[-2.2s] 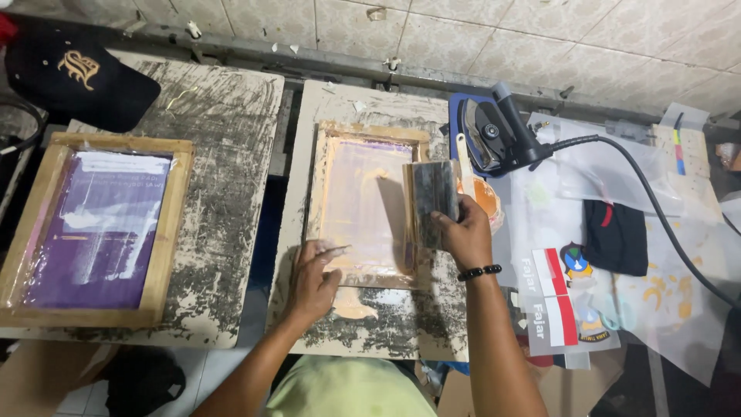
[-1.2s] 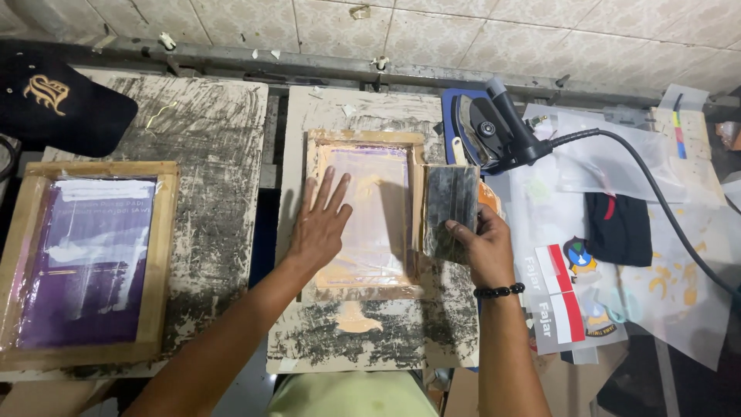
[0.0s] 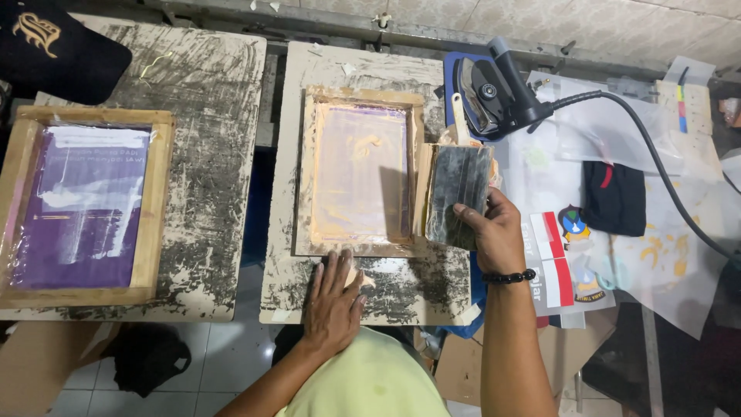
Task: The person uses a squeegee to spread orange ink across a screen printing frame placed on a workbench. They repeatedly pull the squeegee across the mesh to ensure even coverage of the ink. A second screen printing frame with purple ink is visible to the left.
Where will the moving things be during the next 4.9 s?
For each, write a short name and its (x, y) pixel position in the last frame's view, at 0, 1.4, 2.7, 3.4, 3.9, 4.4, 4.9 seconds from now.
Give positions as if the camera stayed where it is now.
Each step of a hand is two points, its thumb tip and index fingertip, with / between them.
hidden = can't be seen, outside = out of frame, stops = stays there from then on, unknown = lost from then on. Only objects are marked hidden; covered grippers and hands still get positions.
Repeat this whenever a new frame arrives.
metal squeegee with wooden edge: (456, 195) (465, 188) (461, 206) (466, 208) (469, 198) (477, 193) (460, 187)
left hand: (364, 296)/(363, 269) (343, 165)/(347, 149) (351, 306)/(346, 266) (356, 307)/(365, 280) (351, 215)/(350, 184) (357, 174)/(352, 148) (360, 186)/(344, 180)
right hand: (456, 207)/(461, 185) (465, 199)/(476, 184) (467, 222)/(472, 201) (470, 225)/(476, 203) (473, 212)/(482, 195) (483, 209)/(492, 193) (464, 200)/(472, 184)

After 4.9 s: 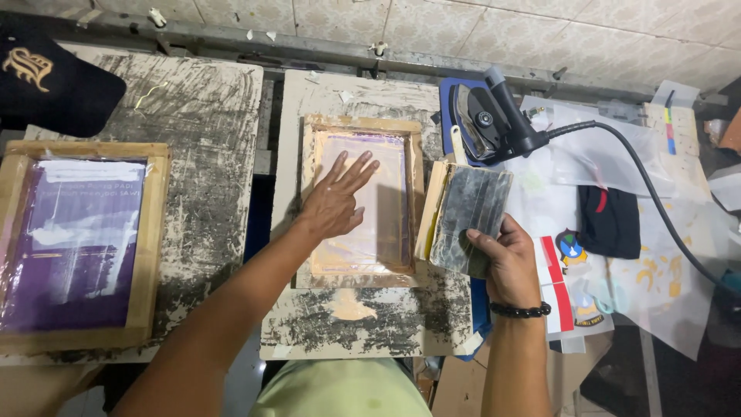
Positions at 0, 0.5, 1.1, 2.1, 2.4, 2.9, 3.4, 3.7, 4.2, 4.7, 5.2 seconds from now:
metal squeegee with wooden edge: (465, 217) (400, 157) (374, 155) (360, 159) (372, 164) (373, 161) (371, 165) (363, 166) (378, 157) (362, 186) (363, 164)
left hand: (362, 211)/(345, 204) (327, 204)/(312, 174) (324, 203)/(310, 173) (319, 203)/(312, 178) (320, 201)/(312, 178) (321, 202)/(312, 178) (322, 202)/(313, 179) (321, 202)/(314, 179) stops
right hand: (470, 231)/(477, 214) (391, 182)/(407, 172) (388, 171)/(384, 159) (377, 165)/(369, 164) (387, 171)/(382, 168) (393, 172)/(384, 161) (390, 176)/(381, 168) (383, 173)/(372, 168) (397, 175)/(390, 157) (379, 191)/(372, 189) (382, 170)/(375, 170)

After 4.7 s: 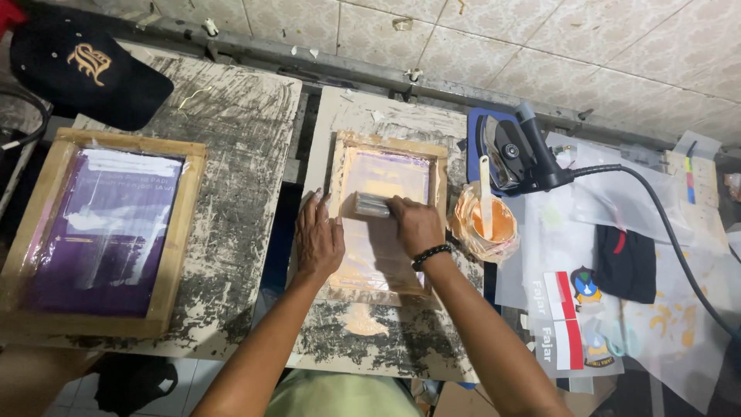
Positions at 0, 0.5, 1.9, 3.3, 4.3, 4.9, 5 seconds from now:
metal squeegee with wooden edge: (380, 207) (381, 186) (409, 178) (420, 174) (390, 176) (376, 205) (375, 216)
left hand: (336, 218)/(330, 196) (336, 216)/(331, 194) (334, 245)/(316, 214) (347, 265)/(335, 237) (342, 270)/(315, 234) stops
right hand: (396, 214)/(390, 211) (400, 193)/(392, 192) (416, 202)/(418, 187) (422, 197)/(427, 185) (408, 189)/(400, 182) (397, 211)/(389, 211) (397, 224)/(389, 221)

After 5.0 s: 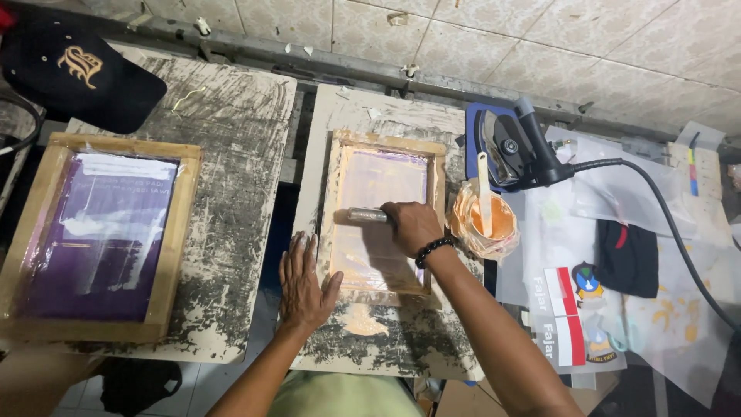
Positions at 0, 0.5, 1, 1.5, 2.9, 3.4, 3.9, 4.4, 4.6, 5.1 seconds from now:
metal squeegee with wooden edge: (373, 215) (376, 196) (377, 170) (381, 195) (381, 185) (386, 176) (376, 213) (385, 183) (376, 205) (380, 168)
right hand: (395, 223)/(387, 220) (392, 204)/(383, 197) (398, 187)/(387, 171) (400, 206)/(392, 198) (399, 191)/(391, 189) (405, 186)/(397, 181) (401, 225)/(388, 221) (401, 194)/(394, 191) (390, 213)/(382, 206) (403, 176)/(389, 168)

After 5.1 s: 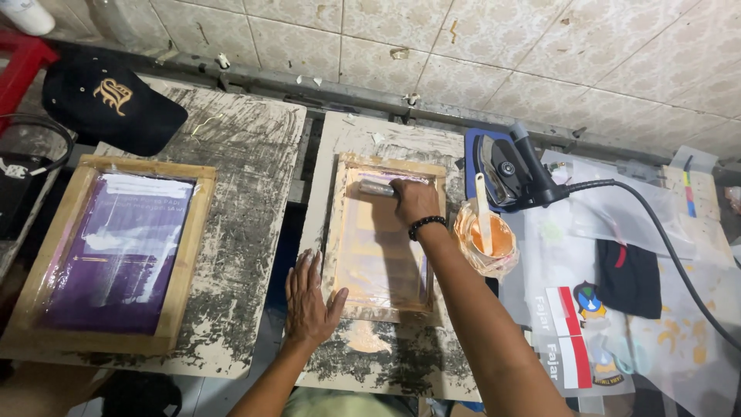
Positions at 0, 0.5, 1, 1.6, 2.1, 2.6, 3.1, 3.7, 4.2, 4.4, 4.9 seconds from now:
metal squeegee with wooden edge: (382, 189) (386, 232) (379, 240) (385, 198) (384, 229) (385, 223) (384, 202) (381, 214) (392, 202) (388, 185) (377, 226)
right hand: (404, 197)/(391, 189) (403, 239)/(394, 233) (395, 242)/(386, 234) (403, 206)/(396, 198) (401, 237)/(394, 232) (403, 231)/(395, 227) (409, 207)/(396, 205) (398, 217)/(385, 207) (417, 205)/(400, 201) (412, 192)/(400, 185) (401, 233)/(387, 225)

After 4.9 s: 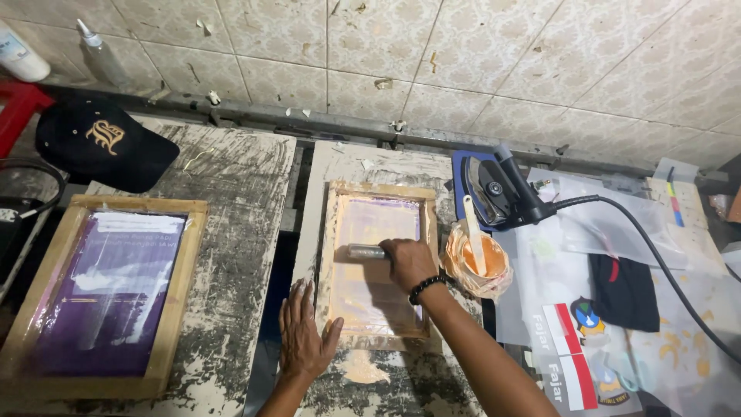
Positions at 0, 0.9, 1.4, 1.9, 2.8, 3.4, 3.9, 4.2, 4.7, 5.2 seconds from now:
metal squeegee with wooden edge: (372, 251) (375, 215) (365, 274) (371, 253) (404, 252) (386, 257) (380, 266) (381, 278) (368, 294) (367, 296)
right hand: (395, 257)/(382, 249) (397, 216)/(384, 214) (383, 279)/(372, 270) (383, 262)/(377, 245) (409, 258)/(416, 212) (428, 279)/(385, 245) (393, 272)/(391, 261) (391, 283)/(403, 283) (373, 304)/(373, 281) (370, 302)/(371, 278)

